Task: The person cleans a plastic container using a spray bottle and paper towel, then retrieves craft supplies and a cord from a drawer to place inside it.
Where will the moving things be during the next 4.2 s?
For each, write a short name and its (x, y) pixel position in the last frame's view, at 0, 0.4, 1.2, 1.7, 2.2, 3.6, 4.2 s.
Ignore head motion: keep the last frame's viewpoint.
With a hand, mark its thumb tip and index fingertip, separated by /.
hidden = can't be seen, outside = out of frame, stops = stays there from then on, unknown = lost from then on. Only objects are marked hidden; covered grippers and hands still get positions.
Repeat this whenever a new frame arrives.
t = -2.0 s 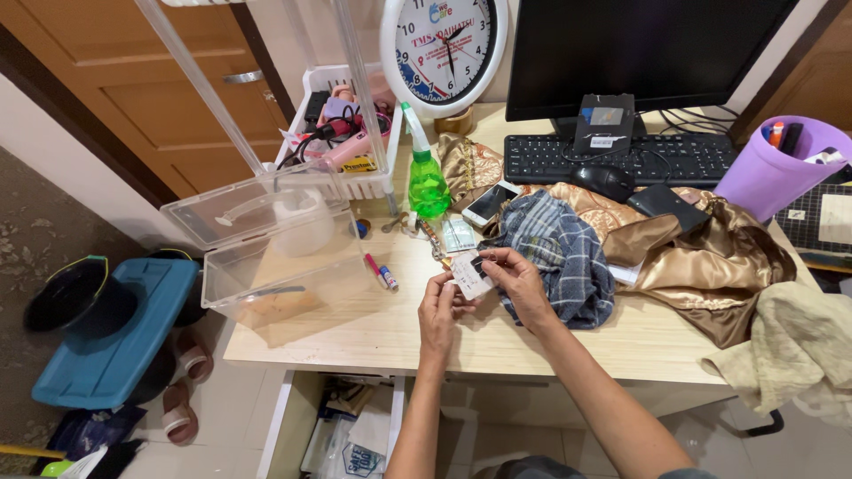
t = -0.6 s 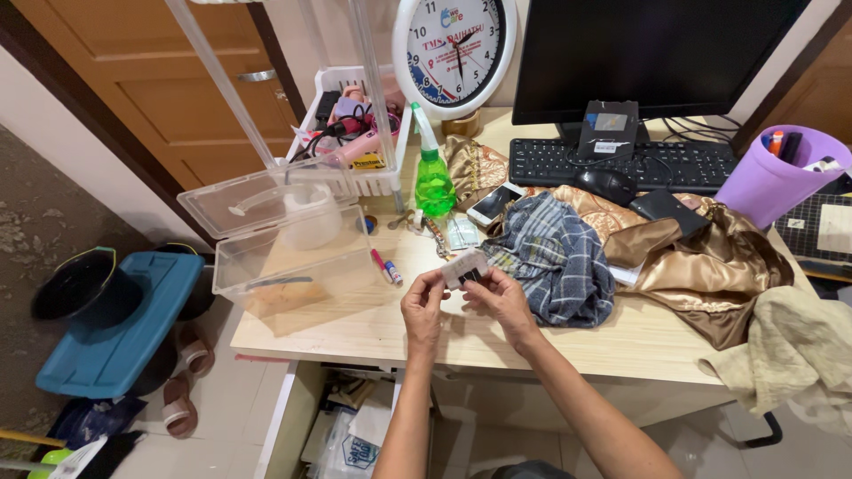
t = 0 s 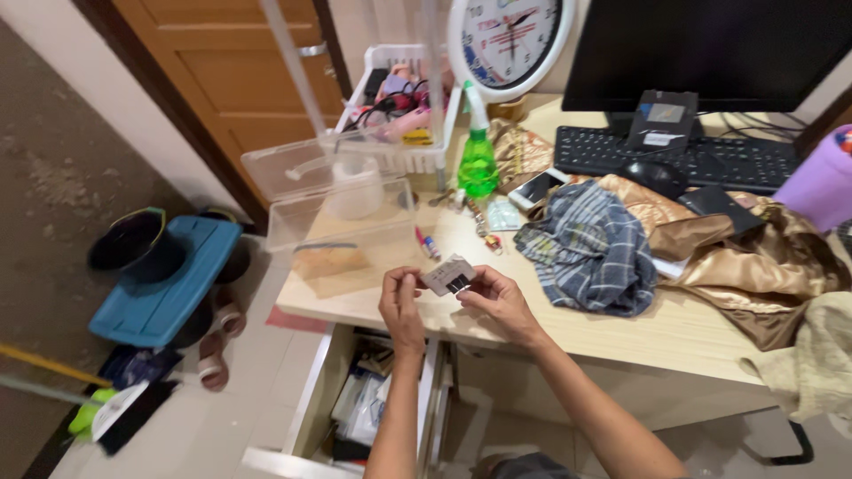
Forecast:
card of black hairpins: (450, 277) (379, 364) hidden hidden hidden hidden hidden
small gold trinket clip: (491, 241) (491, 241) (491, 241) (493, 241) (486, 242) (479, 253) (426, 239)
red hair tie: (497, 249) (497, 249) (497, 249) (491, 251) (486, 254) (477, 275) (457, 289)
left hand: (407, 277)/(416, 275) (317, 334)/(338, 331) (398, 320)/(405, 311) (459, 271)/(465, 260) (466, 256)/(461, 234) (470, 257)/(472, 249) (419, 243)/(416, 228)
right hand: (464, 295)/(461, 280) (397, 366)/(395, 349) (433, 335)/(430, 329) (492, 249)/(497, 242) (496, 238)/(494, 238) (493, 239)/(483, 241) (428, 252)/(424, 228)

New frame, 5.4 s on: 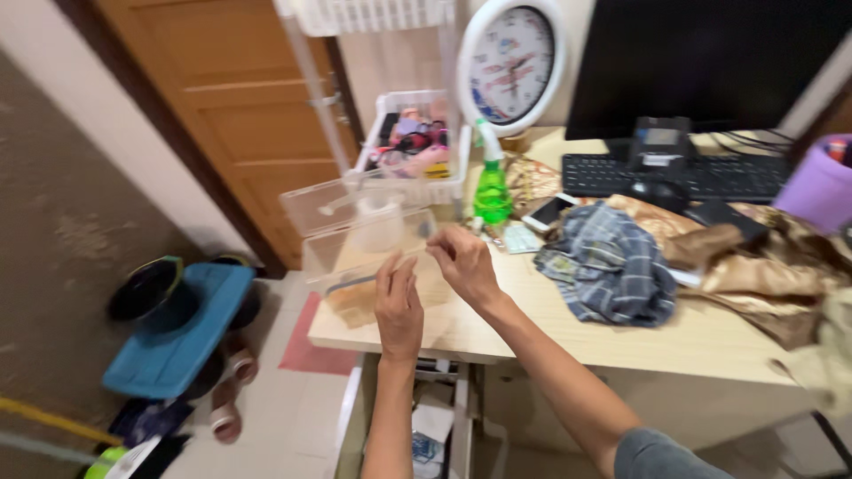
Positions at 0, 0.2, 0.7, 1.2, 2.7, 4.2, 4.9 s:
blue plaid cloth: (610, 263) (610, 263) (610, 263) (587, 274) (589, 318) (590, 320) (583, 316)
thin metal stick: hidden hidden hidden hidden (533, 252) (529, 275) (514, 294)
left hand: (411, 279)/(413, 261) (467, 282)/(470, 264) (529, 297)/(536, 278) (534, 299)/(543, 302) (525, 242)/(519, 234) (510, 276)/(506, 274) (502, 310)/(499, 313)
right hand: (431, 248)/(434, 247) (492, 271)/(489, 264) (561, 288)/(561, 284) (575, 319)/(576, 317) (556, 251)/(556, 252) (562, 271)/(559, 269) (548, 266)/(556, 266)

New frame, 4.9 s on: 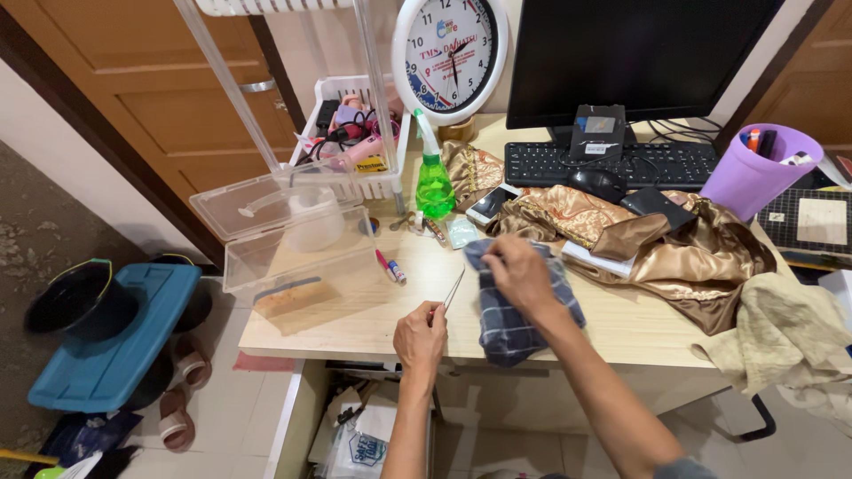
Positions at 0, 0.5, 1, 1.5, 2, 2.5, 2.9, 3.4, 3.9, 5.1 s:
blue plaid cloth: (523, 306) (502, 288) (510, 289) (512, 289) (501, 299) (509, 296) stops
thin metal stick: (454, 289) (446, 300) (444, 277) (466, 312) (457, 293) (447, 274) (440, 259) (417, 254) hidden hidden
left hand: (442, 306)/(441, 308) (441, 311)/(438, 308) (437, 301)/(435, 297) (460, 305)/(460, 314) (465, 282)/(463, 290) (440, 249)/(438, 249) (430, 246)/(429, 249) (384, 236)/(387, 239) (304, 230)/(304, 221) (410, 279)/(409, 269)
right hand: (486, 259)/(494, 258) (455, 267)/(460, 265) (481, 241)/(483, 241) (490, 240)/(493, 236) (459, 251)/(457, 253) (453, 264)/(453, 256) (455, 274)/(456, 264) (459, 281)/(460, 271) (446, 278)/(447, 270) (462, 270)/(463, 262)

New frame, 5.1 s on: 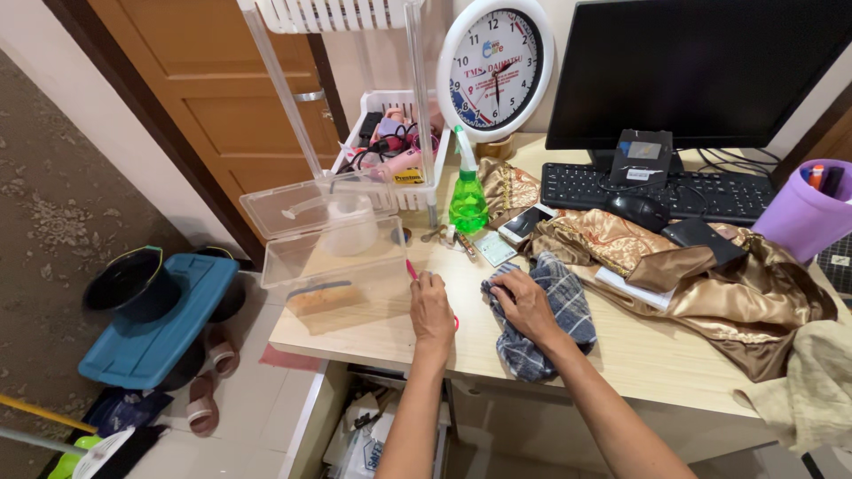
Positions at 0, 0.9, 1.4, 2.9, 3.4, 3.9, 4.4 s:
left hand: (440, 293)/(439, 283) (479, 293)/(485, 280) (484, 296)/(488, 282) (489, 299)/(482, 293) (490, 298)/(486, 286) (489, 299)/(486, 286) (482, 294)/(480, 283)
right hand: (493, 290)/(495, 282) (512, 277)/(507, 274) (502, 281)/(499, 278) (502, 289)/(502, 283) (506, 283)/(501, 279) (503, 286)/(496, 283) (493, 288)/(493, 287)

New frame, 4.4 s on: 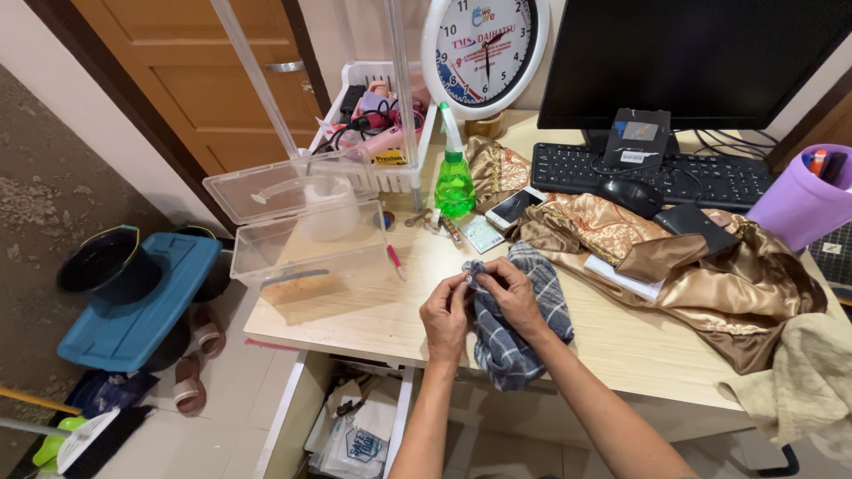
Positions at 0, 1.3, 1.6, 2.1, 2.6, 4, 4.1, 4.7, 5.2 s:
small blue and white tube: (470, 279) hidden (364, 269) stops
pink pen-shaped tool: (394, 258) (394, 258) (394, 258) (394, 258) (429, 261) (443, 271) (450, 281) (381, 297) (327, 376)
left hand: (467, 286)/(465, 274) (348, 236)/(352, 218) (350, 238)/(352, 224) (428, 299)/(430, 279) (419, 285)/(420, 272) (451, 271)/(446, 266) (444, 273)/(441, 268) (353, 297)/(355, 283) (273, 373)/(279, 366)
right hand: (479, 279)/(479, 277) (473, 276)/(471, 272) (474, 277)/(473, 271) (470, 278)/(471, 266) (476, 271)/(481, 261) (467, 286)/(466, 278) (464, 287)/(463, 282) (395, 305)/(393, 292) (332, 386)/(328, 374)

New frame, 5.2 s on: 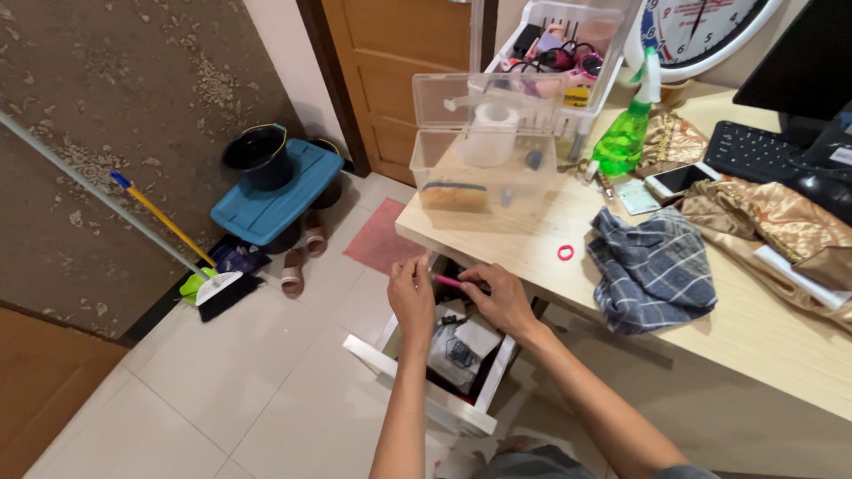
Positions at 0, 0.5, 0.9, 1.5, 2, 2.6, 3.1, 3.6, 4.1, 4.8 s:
blue plaid cloth: (650, 269) (650, 269) (648, 272) (591, 235) (662, 288) (662, 283) (662, 283) (662, 283) (629, 274) (632, 279)
pink pen-shaped tool: (450, 282) (434, 308) (421, 327) (421, 327) hidden hidden hidden hidden hidden hidden
pale green flat packet: (635, 196) (635, 196) (635, 196) (635, 196) (635, 196) (634, 203) (614, 223) (585, 235) (566, 241) (571, 237)
left hand: (424, 258)/(425, 256) (464, 258)/(470, 255) (541, 244)/(544, 241) (545, 252)/(551, 239) (571, 241)/(577, 232) (580, 245)/(584, 238) (577, 245)/(581, 239) (590, 240)/(583, 223) (571, 242)/(575, 227) (571, 242)/(577, 226)
right hand: (465, 286)/(463, 276) (549, 255)/(549, 244) (605, 250)/(602, 229) (559, 227)/(545, 205) (653, 242)/(666, 238) (611, 227)/(632, 221) (628, 232)/(626, 228) (607, 240)/(609, 233) (595, 250)/(593, 235) (591, 252)/(599, 226)

